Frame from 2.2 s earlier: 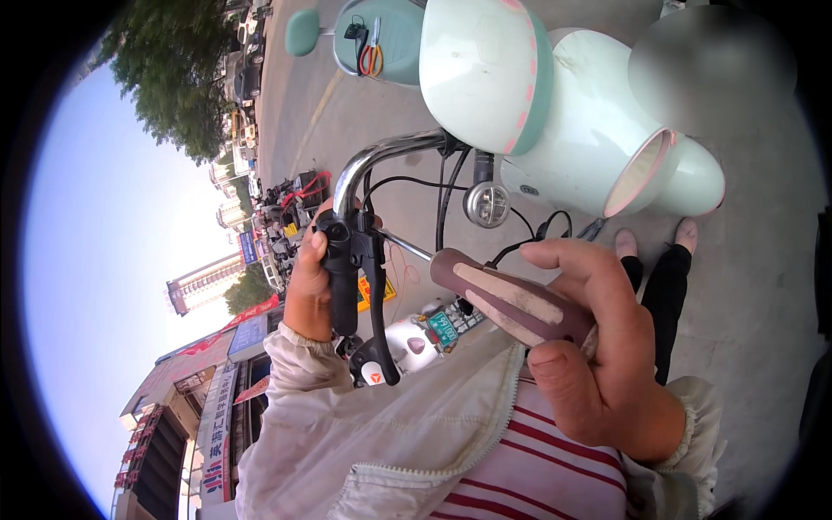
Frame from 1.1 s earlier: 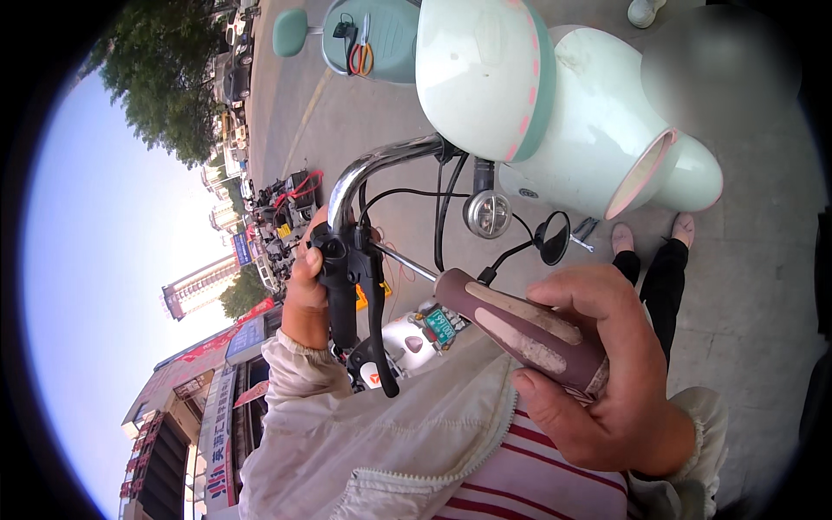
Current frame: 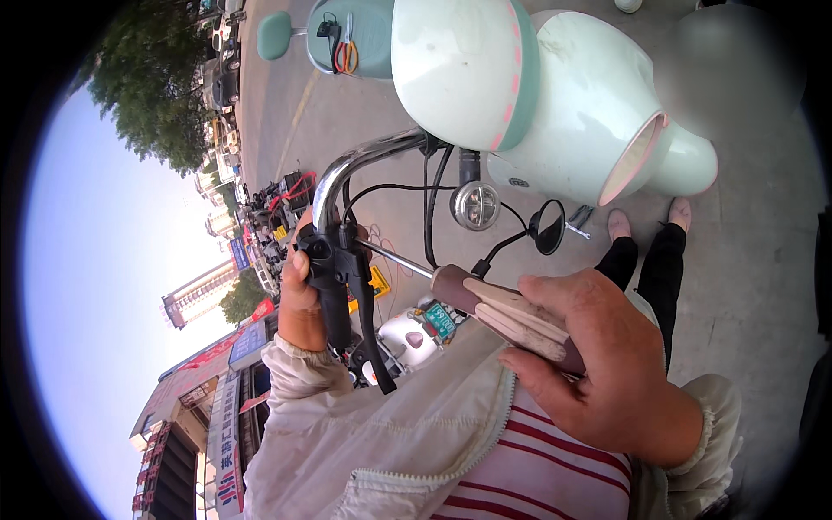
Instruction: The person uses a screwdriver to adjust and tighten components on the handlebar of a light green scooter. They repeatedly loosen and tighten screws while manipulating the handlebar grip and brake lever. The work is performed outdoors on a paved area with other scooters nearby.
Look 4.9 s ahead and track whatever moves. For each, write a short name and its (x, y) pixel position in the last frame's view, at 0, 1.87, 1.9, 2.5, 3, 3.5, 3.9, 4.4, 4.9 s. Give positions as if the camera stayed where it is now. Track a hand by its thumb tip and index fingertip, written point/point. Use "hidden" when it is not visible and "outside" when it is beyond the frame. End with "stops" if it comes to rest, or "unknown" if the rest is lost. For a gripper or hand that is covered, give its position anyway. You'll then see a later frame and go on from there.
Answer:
left hand: (298, 258)/(339, 211) (296, 256)/(332, 208) (295, 255)/(332, 207) (277, 261)/(329, 211) (283, 255)/(331, 206) (278, 257)/(334, 212) (289, 257)/(330, 209) (288, 258)/(328, 209) (313, 251)/(350, 208)
right hand: (518, 340)/(528, 282) (516, 336)/(526, 277) (516, 340)/(525, 279) (482, 373)/(517, 273) (486, 369)/(518, 281) (504, 343)/(521, 279) (515, 337)/(519, 285) (518, 331)/(521, 265) (540, 314)/(544, 286)

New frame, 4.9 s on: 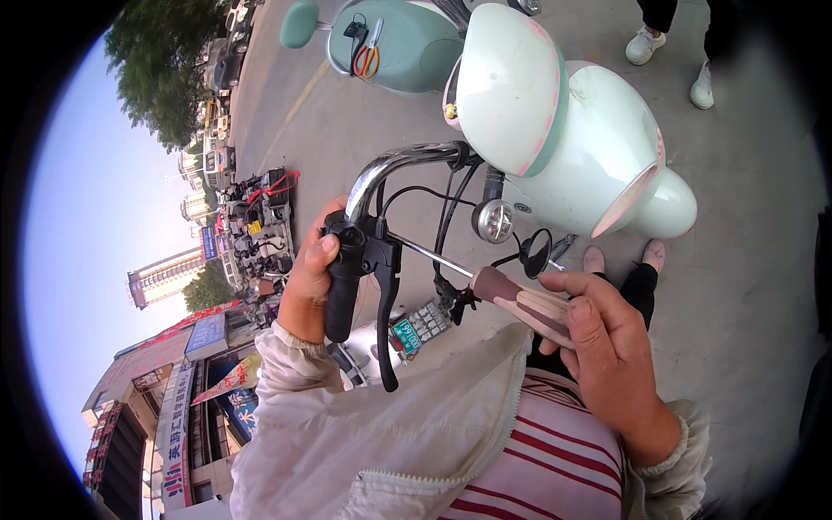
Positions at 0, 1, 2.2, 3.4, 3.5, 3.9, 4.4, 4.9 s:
screwdriver with brown and beige handle: (507, 294) (549, 316) (541, 344) (543, 345) (539, 336) (537, 331) (536, 301) (549, 270)
black handlebar grip with brake lever: (348, 257) (373, 265) (360, 288) (354, 296) (355, 295) (360, 281) (370, 263) (385, 253)
left hand: (332, 235)/(366, 202) (359, 257)/(386, 226) (336, 292)/(369, 240) (338, 311)/(362, 235) (340, 312)/(363, 234) (343, 279)/(371, 230) (353, 246)/(390, 216) (360, 221)/(404, 186)
right hand: (554, 313)/(554, 292) (595, 337)/(585, 305) (577, 359)/(565, 329) (571, 349)/(561, 335) (572, 342)/(558, 324) (567, 330)/(554, 309) (556, 311)/(555, 301) (565, 299)/(569, 272)

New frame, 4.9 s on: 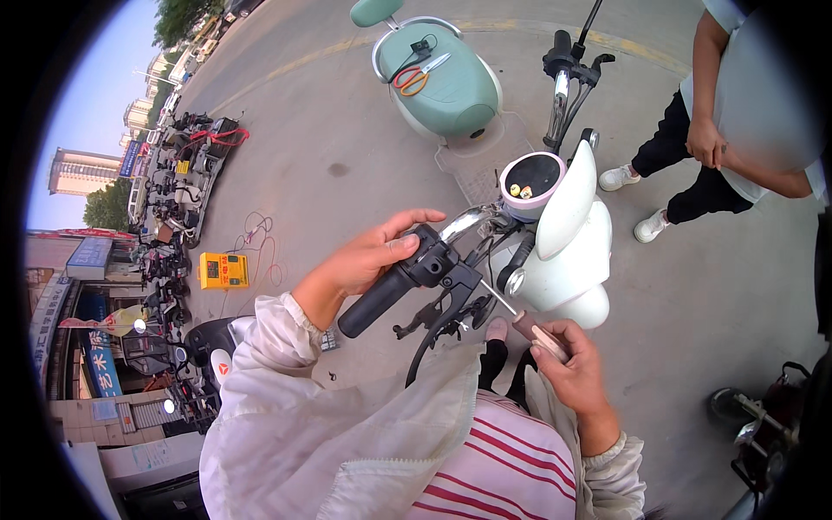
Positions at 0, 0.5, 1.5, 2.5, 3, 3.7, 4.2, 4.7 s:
screwdriver with brown and beige handle: (526, 326) (545, 324) (586, 298) (648, 270) (607, 298) (541, 354) (551, 331) (505, 340)
black handlebar grip with brake lever: (413, 269) (440, 258) (425, 252) (442, 217) (440, 221) (401, 196) stops
left hand: (420, 234)/(442, 219) (423, 228)/(449, 204) (416, 262)/(410, 174) (487, 186)/(455, 173) (456, 233)/(437, 221) (415, 199)/(395, 207) (409, 200)/(406, 198) (413, 206)/(386, 197)
right hand: (534, 349)/(540, 332) (547, 340)/(551, 325) (597, 351)/(642, 325) (673, 334)/(669, 310) (628, 364)/(631, 327) (560, 394)/(578, 368) (584, 369)/(603, 359) (574, 373)/(587, 359)

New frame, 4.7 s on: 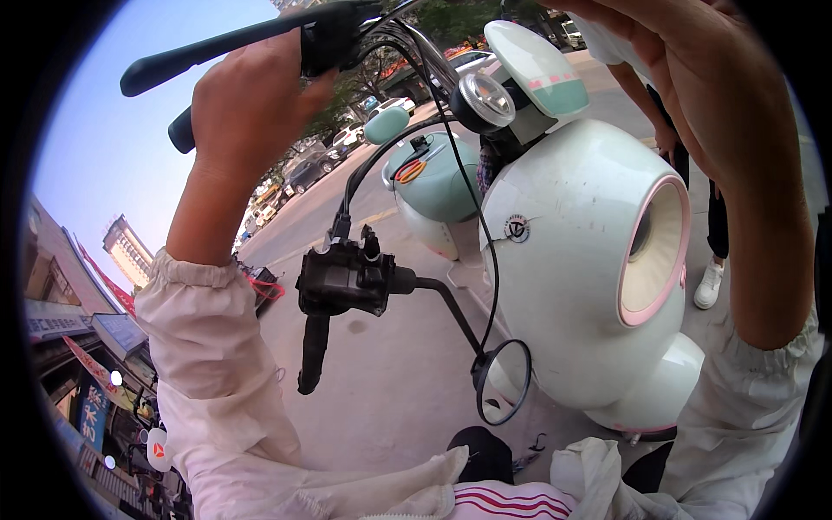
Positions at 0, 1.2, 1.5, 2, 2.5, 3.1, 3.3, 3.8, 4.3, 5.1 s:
screwdriver with brown and beige handle: (406, 6) outside outside outside outside (496, 1) outside (521, 16) (507, 15) (506, 14)
black handlebar grip with brake lever: (315, 47) (315, 43) (317, 49) (314, 45) (323, 43) (334, 41) stops
left hand: (332, 67)/(301, 27) (344, 51)/(312, 13) (343, 50)/(312, 12) (345, 51)/(314, 17) (349, 48)/(316, 16) (353, 47)/(321, 18) (349, 47)/(318, 15) (356, 47)/(323, 13) stops

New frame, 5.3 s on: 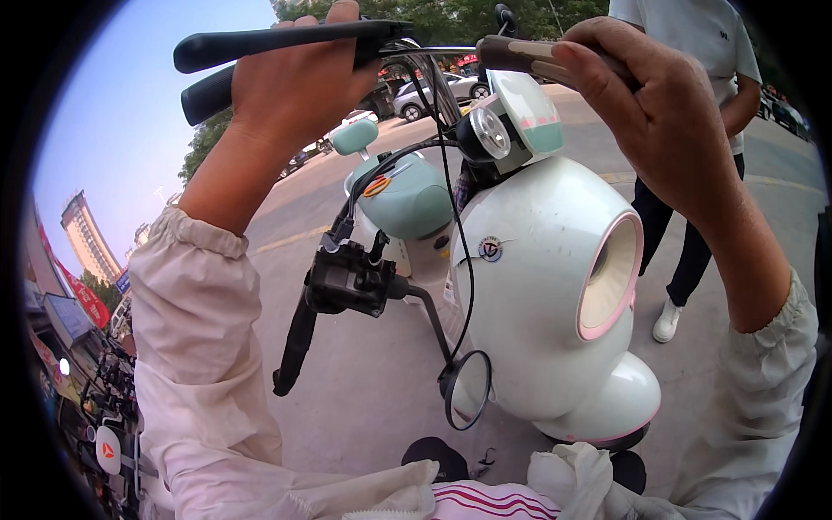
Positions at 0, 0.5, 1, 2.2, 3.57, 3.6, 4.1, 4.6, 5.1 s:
screwdriver with brown and beige handle: (523, 57) (514, 63) (520, 185) (520, 219) (514, 161) (515, 171) (532, 184) (575, 229) (643, 172)
black handlebar grip with brake lever: (356, 45) (342, 52) (346, 101) (338, 153) (319, 136) (318, 135) (343, 147) (376, 146) (367, 144)
left hand: (374, 53)/(356, 9) (367, 60)/(350, 18) (314, 152)/(335, 53) (370, 140)/(361, 149) (347, 137)/(348, 137) (348, 136)/(349, 136) (373, 136)/(360, 146) (399, 128)/(379, 147) (387, 124)/(381, 148)
right hand: (562, 57)/(576, 53) (552, 51)/(564, 61) (551, 228)/(559, 175) (535, 229)/(548, 214) (534, 136)/(569, 185) (534, 142)/(564, 204) (558, 153)/(560, 223) (578, 222)/(589, 240) (664, 172)/(648, 185)

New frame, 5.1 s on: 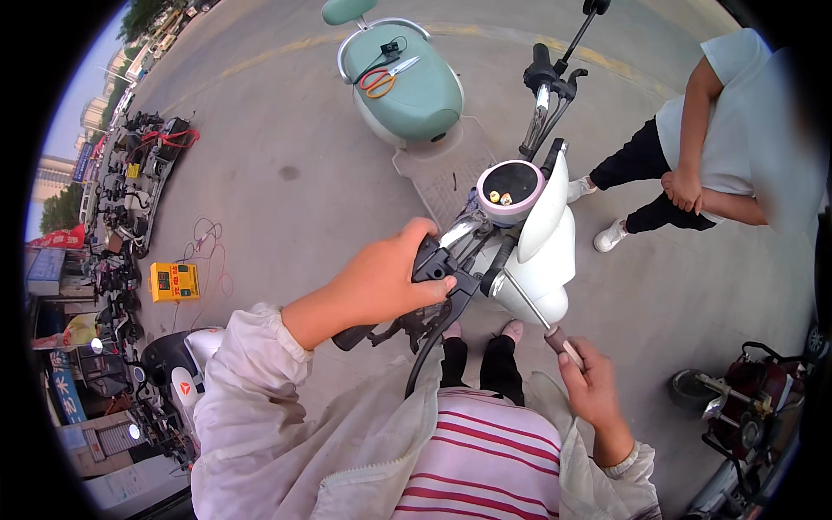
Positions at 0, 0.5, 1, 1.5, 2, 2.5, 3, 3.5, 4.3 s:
screwdriver with brown and beige handle: (555, 338) (512, 334) (511, 332) (521, 335) (529, 327) (538, 318) (520, 335) (518, 333) (528, 322)
black handlebar grip with brake lever: (426, 268) (409, 274) (406, 267) (420, 267) (430, 264) (431, 265) (426, 265) (424, 263) (420, 270)
left hand: (446, 280)/(430, 238) (430, 251)/(427, 237) (425, 288)/(425, 239) (440, 287)/(431, 242) (448, 283)/(438, 240) (448, 283)/(439, 241) (445, 281)/(436, 238) (441, 281)/(433, 239) (439, 292)/(410, 218)
right hand: (551, 358)/(554, 340) (521, 365)/(531, 321) (527, 352)/(514, 339) (541, 339)/(524, 359) (546, 331)/(526, 363) (542, 334)/(533, 344) (528, 344)/(516, 362) (524, 343)/(525, 367) (527, 344)/(550, 334)

